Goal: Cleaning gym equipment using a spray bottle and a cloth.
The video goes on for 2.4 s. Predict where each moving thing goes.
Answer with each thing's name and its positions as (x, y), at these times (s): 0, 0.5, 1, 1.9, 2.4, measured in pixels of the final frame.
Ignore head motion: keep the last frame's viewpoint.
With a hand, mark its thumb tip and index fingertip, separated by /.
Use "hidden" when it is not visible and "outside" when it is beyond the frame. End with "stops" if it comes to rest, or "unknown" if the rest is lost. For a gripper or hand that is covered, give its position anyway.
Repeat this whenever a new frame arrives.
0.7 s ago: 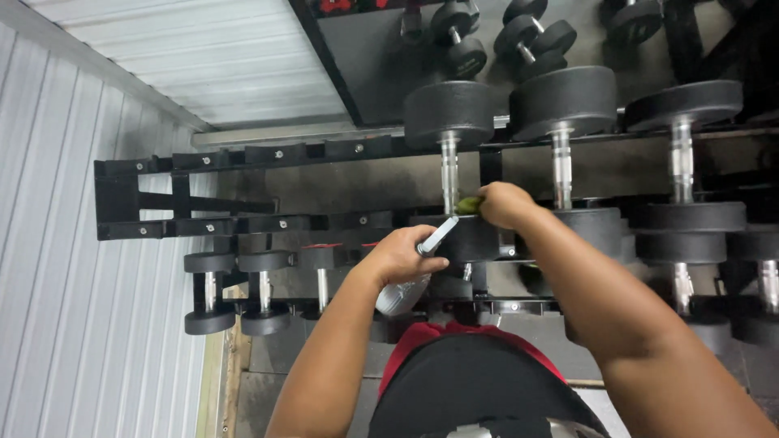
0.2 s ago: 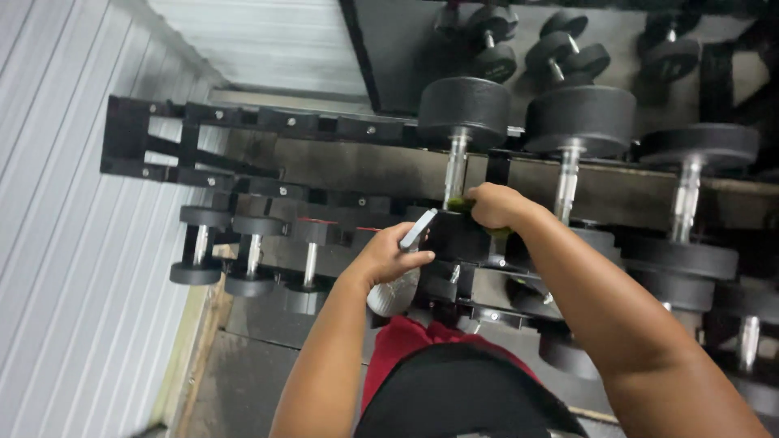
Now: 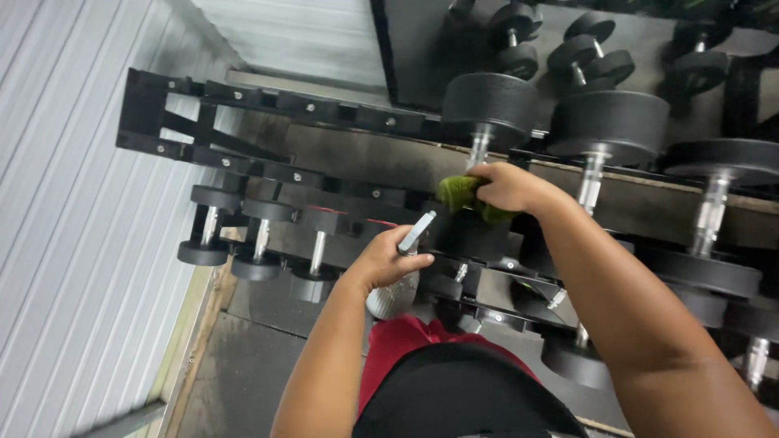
translucent spray bottle: (397, 280) (332, 273) (359, 253) (381, 256) (373, 259)
olive green cloth: (467, 195) (435, 194) (512, 236) (510, 228) (514, 245)
left hand: (430, 262)/(424, 239) (365, 262)/(367, 240) (392, 258)/(403, 236) (415, 252)/(421, 229) (408, 256)/(414, 234)
right hand: (475, 200)/(463, 185) (416, 212)/(420, 209) (518, 244)/(526, 223) (496, 234)/(516, 227) (511, 255)/(516, 249)

